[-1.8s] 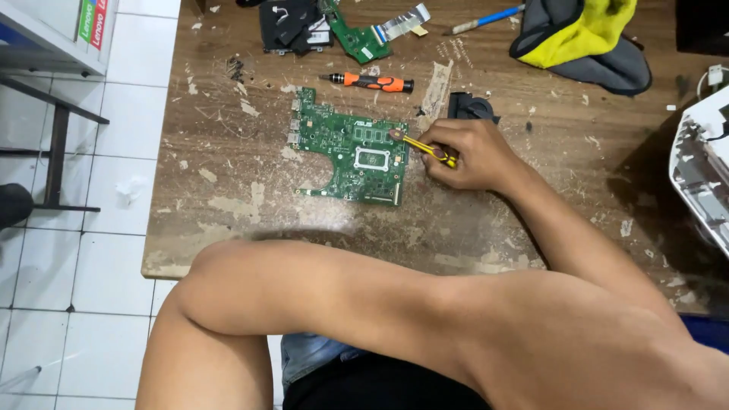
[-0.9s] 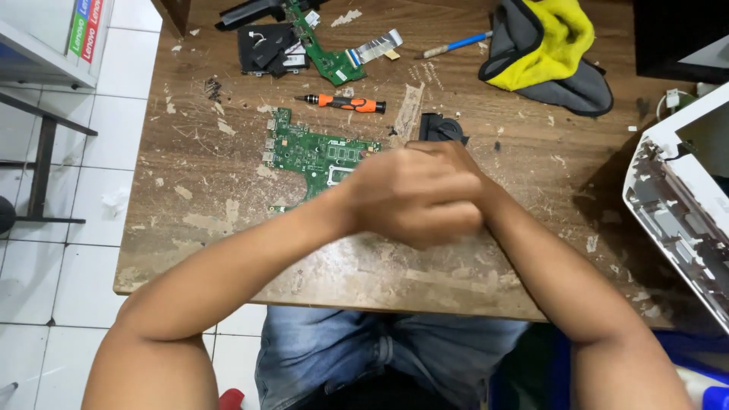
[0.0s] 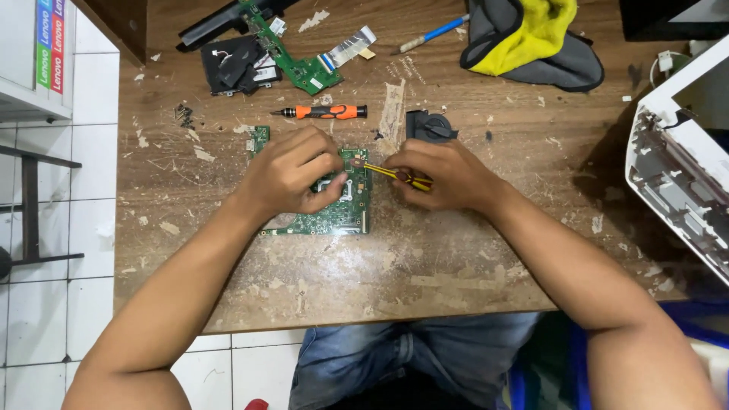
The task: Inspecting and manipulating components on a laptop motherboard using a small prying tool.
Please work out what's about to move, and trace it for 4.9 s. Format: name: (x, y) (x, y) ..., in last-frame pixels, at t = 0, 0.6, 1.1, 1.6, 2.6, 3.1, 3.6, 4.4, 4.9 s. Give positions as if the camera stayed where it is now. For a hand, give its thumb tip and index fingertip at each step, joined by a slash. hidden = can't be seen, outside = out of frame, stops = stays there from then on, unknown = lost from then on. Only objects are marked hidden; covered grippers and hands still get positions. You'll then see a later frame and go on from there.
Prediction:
yellow toothbrush: (408, 178) (399, 179) (401, 177) (403, 176) (391, 165) (385, 165) (370, 166) stops
left hand: (344, 174)/(336, 171) (344, 183)/(339, 180) (344, 199)/(348, 143) (340, 225)/(344, 158) (336, 229)/(342, 142) stops
right hand: (395, 183)/(382, 167) (387, 183)/(385, 177) (389, 181)/(389, 172) (390, 178)/(390, 172) (395, 170)/(392, 166) (390, 170)/(384, 167) (379, 170)/(375, 168) stops

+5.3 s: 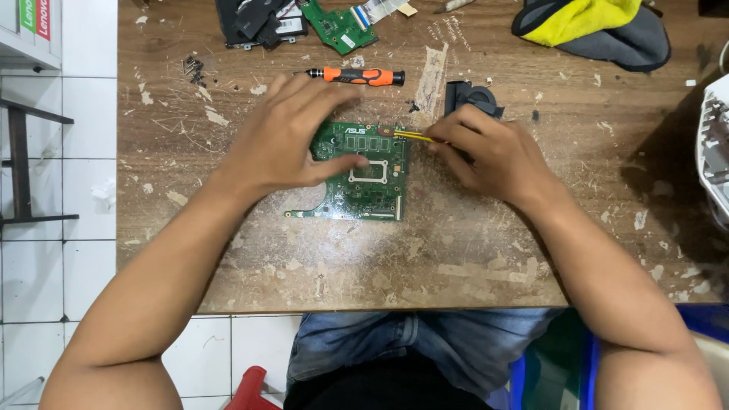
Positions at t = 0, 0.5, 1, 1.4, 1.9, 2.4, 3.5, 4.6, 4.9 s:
green ASUS laptop motherboard: (350, 166) (349, 166) (350, 165) (379, 171) (392, 170) (391, 172) (353, 204) stops
yellow toothbrush: (428, 139) (433, 140) (438, 139) (435, 143) (438, 141) (445, 136) (439, 145) (432, 147) (441, 142)
left hand: (368, 169)/(361, 98) (328, 109)/(296, 107) (315, 119)/(272, 104) (332, 139)/(309, 105) (344, 130)/(339, 110) (378, 102)/(382, 83) (395, 164)/(412, 127) stops
right hand: (432, 144)/(430, 137) (436, 145)/(433, 136) (435, 146)/(430, 136) (429, 148)/(426, 138) (431, 149)/(431, 137) (438, 145)/(438, 130) (442, 135)/(442, 135) (435, 141)/(444, 144) (444, 136)/(461, 140)

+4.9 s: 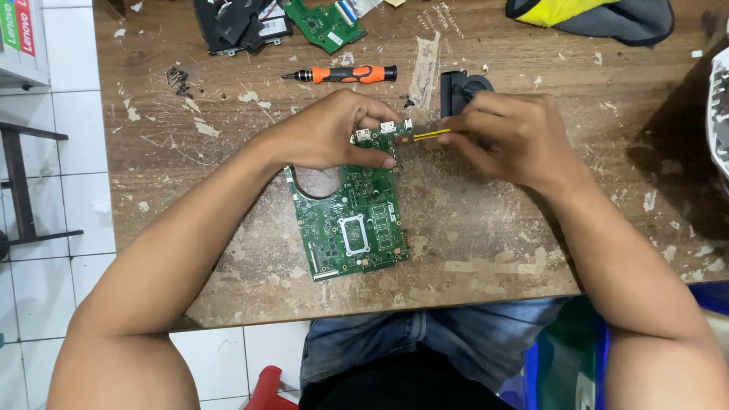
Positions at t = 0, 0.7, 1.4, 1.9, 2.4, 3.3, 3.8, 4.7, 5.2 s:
yellow toothbrush: (440, 133) (460, 125) (527, 156) stops
small flat black strip: hidden hidden (492, 89) (493, 101) (474, 113) hidden hidden hidden hidden
left hand: (395, 166)/(409, 128) (390, 160)/(402, 129) (390, 162)/(400, 124) (394, 163)/(407, 123) (399, 163)/(410, 120) (386, 149)/(400, 131) (389, 150)/(405, 130) stops
right hand: (442, 132)/(460, 135) (459, 132)/(464, 128) (494, 102)/(510, 92) (487, 105)/(493, 96) (468, 119)/(472, 113) (399, 118)/(395, 118) (398, 136)/(392, 135) (419, 127)/(410, 126) (412, 132)/(405, 128)

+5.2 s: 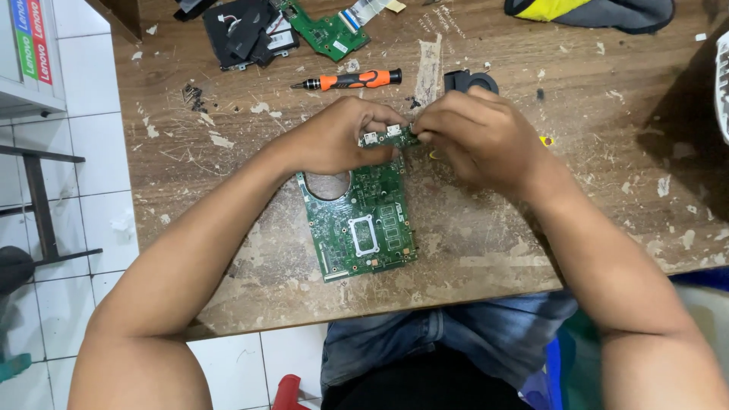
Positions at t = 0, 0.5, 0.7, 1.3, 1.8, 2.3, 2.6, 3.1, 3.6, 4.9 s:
right hand: (419, 131)/(411, 127) (403, 148)/(398, 148) (410, 136)/(399, 137) (404, 142)/(394, 141) (403, 137)/(394, 138) (403, 140)/(392, 140) (415, 127)/(401, 128) (415, 132)/(401, 135) (423, 124)/(412, 128) (404, 149)/(394, 152)

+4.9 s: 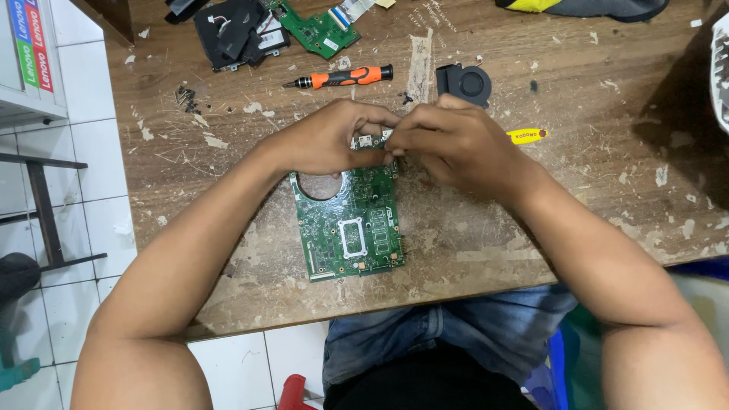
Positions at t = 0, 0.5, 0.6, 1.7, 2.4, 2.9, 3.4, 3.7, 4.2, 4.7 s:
right hand: (397, 145)/(387, 149) (403, 144)/(387, 150) (391, 150)/(375, 156) (397, 136)/(382, 141) (407, 128)/(398, 128) (409, 131)/(404, 131) (407, 137)/(395, 134) (409, 135)/(394, 132) (408, 139)/(393, 143) (410, 134)/(394, 141)

